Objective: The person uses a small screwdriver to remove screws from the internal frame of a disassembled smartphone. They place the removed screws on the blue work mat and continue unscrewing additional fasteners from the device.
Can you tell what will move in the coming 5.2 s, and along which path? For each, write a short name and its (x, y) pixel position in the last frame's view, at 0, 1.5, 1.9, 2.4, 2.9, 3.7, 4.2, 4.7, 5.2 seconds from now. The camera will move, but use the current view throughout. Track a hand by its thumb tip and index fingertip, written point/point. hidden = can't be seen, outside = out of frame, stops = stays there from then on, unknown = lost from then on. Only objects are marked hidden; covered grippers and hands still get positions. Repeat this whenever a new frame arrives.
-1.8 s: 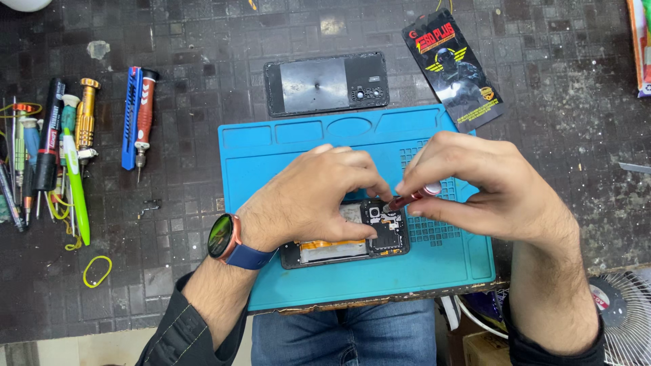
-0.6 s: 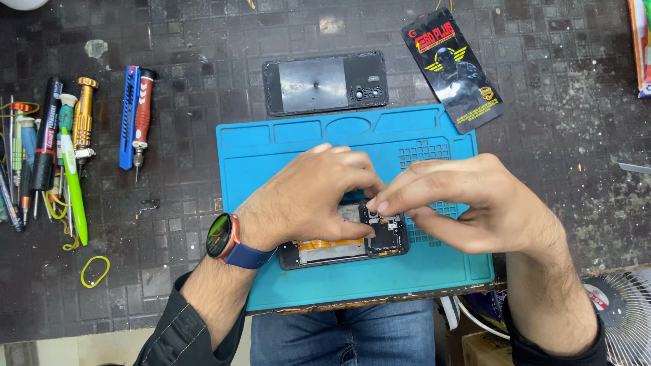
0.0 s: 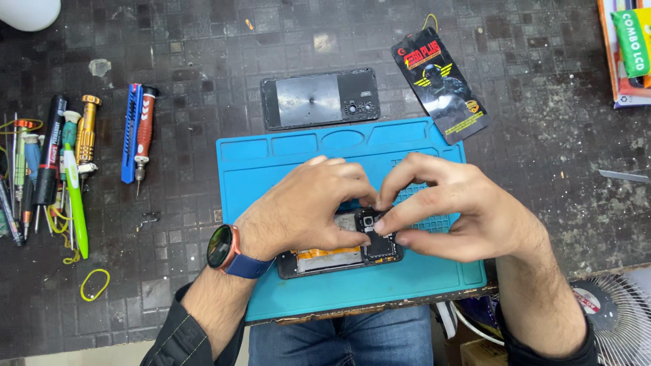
red precision screwdriver with pink cap: (391, 210) (386, 214) (388, 214) (392, 213) (399, 216) (412, 221) (461, 238) (441, 240) (419, 238)
left hand: (365, 242)/(371, 210) (364, 242)/(370, 210) (365, 243)/(373, 211) (365, 242)/(375, 212) (364, 244)/(374, 213) (373, 231)/(374, 217) (356, 200)/(341, 190) (355, 200)/(342, 188) (355, 209)/(343, 187)
right hand: (406, 238)/(390, 228) (405, 221)/(397, 216) (401, 224)/(390, 211) (401, 222)/(405, 199) (395, 250)/(397, 226) (418, 233)/(413, 216) (445, 234)/(490, 214) (430, 240)/(473, 222) (415, 238)/(430, 223)

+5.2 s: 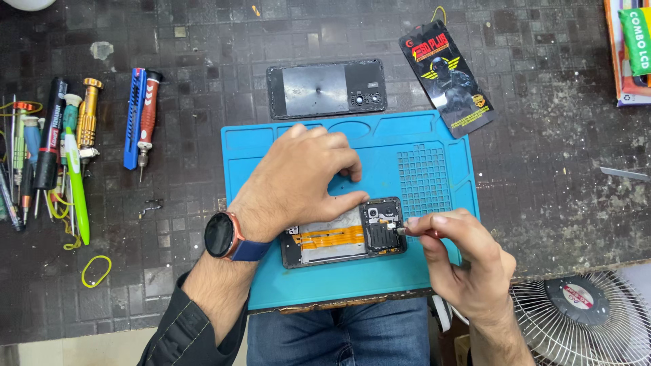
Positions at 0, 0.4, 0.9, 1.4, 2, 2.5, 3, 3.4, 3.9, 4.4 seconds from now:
red precision screwdriver with pink cap: (427, 232) (418, 234) (417, 233) (420, 238) (423, 229) (404, 233) stops
right hand: (422, 232)/(439, 216) (416, 242)/(435, 233) (417, 237)/(433, 224) (408, 249)/(436, 236) (419, 231)/(434, 219) (437, 259)/(414, 231) (437, 263)/(410, 236) (422, 253)/(418, 224) (436, 257)/(419, 229) (429, 254)/(418, 230)

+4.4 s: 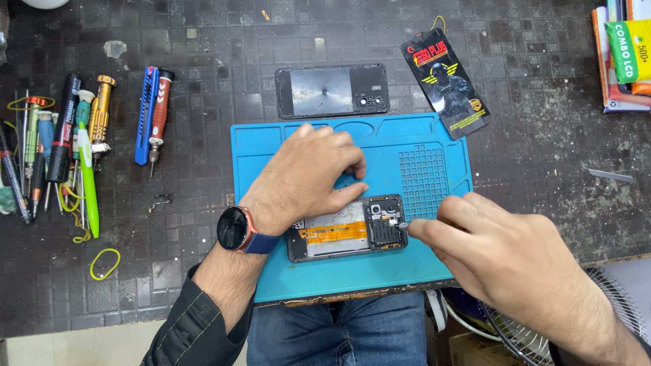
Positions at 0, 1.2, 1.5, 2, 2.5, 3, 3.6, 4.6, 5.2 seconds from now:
red precision screwdriver with pink cap: (407, 227) (456, 239) (457, 238) (413, 245) (417, 250) (421, 250) (421, 249) (421, 249) (433, 245)
left hand: (363, 189)/(354, 176) (378, 203)/(375, 196) (373, 202)/(374, 194) (372, 207)/(370, 196) stops
right hand: (430, 249)/(419, 225) (438, 236)/(491, 211) (438, 237)/(488, 213) (414, 260)/(425, 240) (416, 258)/(430, 242) (418, 257)/(438, 245) (426, 260)/(441, 253) (430, 265)/(430, 250) (437, 253)/(465, 238)

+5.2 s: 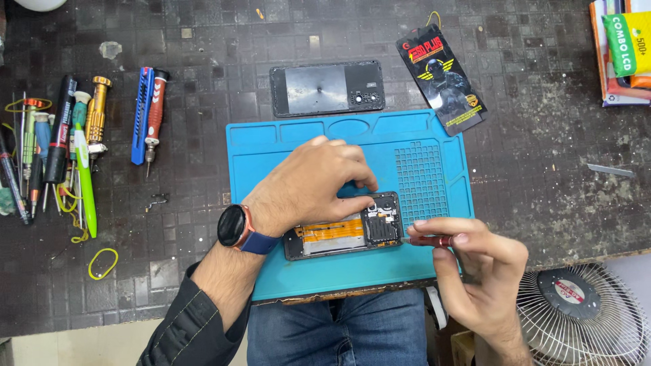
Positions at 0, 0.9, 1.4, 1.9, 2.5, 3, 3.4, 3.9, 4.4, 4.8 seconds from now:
red precision screwdriver with pink cap: (431, 241) (435, 246) (438, 244) (431, 239) (458, 226) (458, 229) (435, 243) (429, 253) (415, 251) (412, 253)
left hand: (370, 205)/(368, 193) (370, 205)/(368, 192) (370, 204)/(368, 191) (371, 205)/(368, 192) (388, 232)/(389, 207) (372, 202)/(362, 193) (359, 188)/(345, 176) (360, 193)/(351, 178) (360, 201)/(354, 184) (361, 201)/(354, 183)
right hand: (435, 249)/(463, 234) (433, 250)/(476, 246) (424, 248)/(477, 240) (426, 245)/(468, 227) (436, 227)/(506, 220) (433, 226)/(505, 225) (415, 244)/(473, 236) (407, 248)/(461, 253) (402, 256)/(429, 246) (402, 259)/(434, 252)

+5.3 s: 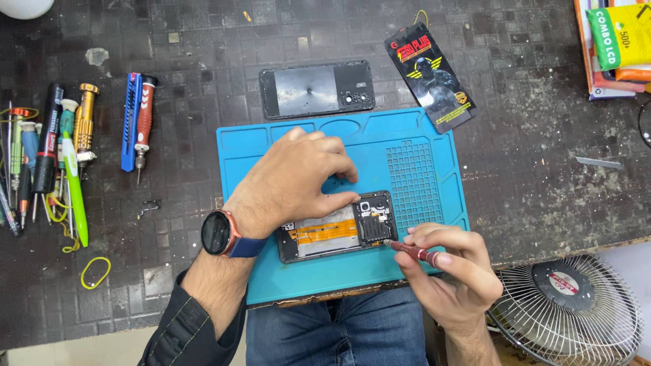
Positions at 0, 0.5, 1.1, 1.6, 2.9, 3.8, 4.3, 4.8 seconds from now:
red precision screwdriver with pink cap: (415, 253) (415, 247) (414, 250) (416, 248) (422, 248) (447, 232) (411, 244) (395, 249)
left hand: (354, 202)/(347, 183) (355, 202)/(347, 183) (356, 203)/(348, 183) (355, 202)/(347, 183) (355, 202)/(347, 183) (374, 233)/(367, 225) (338, 185)/(327, 178) (339, 191)/(332, 181)
right hand: (397, 254)/(446, 248) (400, 253)/(442, 246) (395, 256)/(446, 252) (397, 249)/(448, 247) (404, 254)/(455, 254) (432, 228)/(498, 235) (395, 245)/(449, 241) (385, 253)/(420, 248)

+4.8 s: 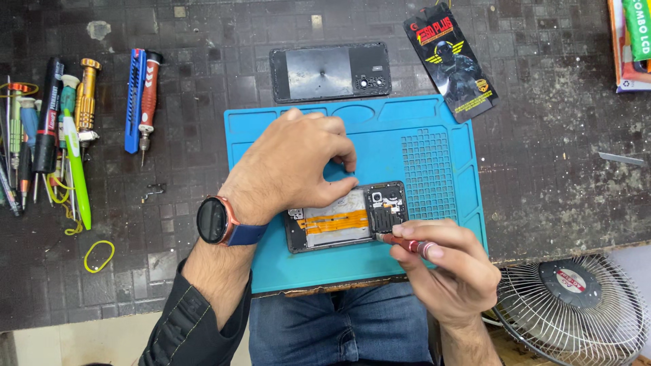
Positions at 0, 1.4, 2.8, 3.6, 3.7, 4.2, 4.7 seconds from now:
right hand: (396, 248)/(435, 245) (398, 252)/(432, 247) (409, 243)/(445, 247) (391, 238)/(439, 236) (398, 237)/(437, 228) (392, 240)/(443, 239) (398, 239)/(445, 235)

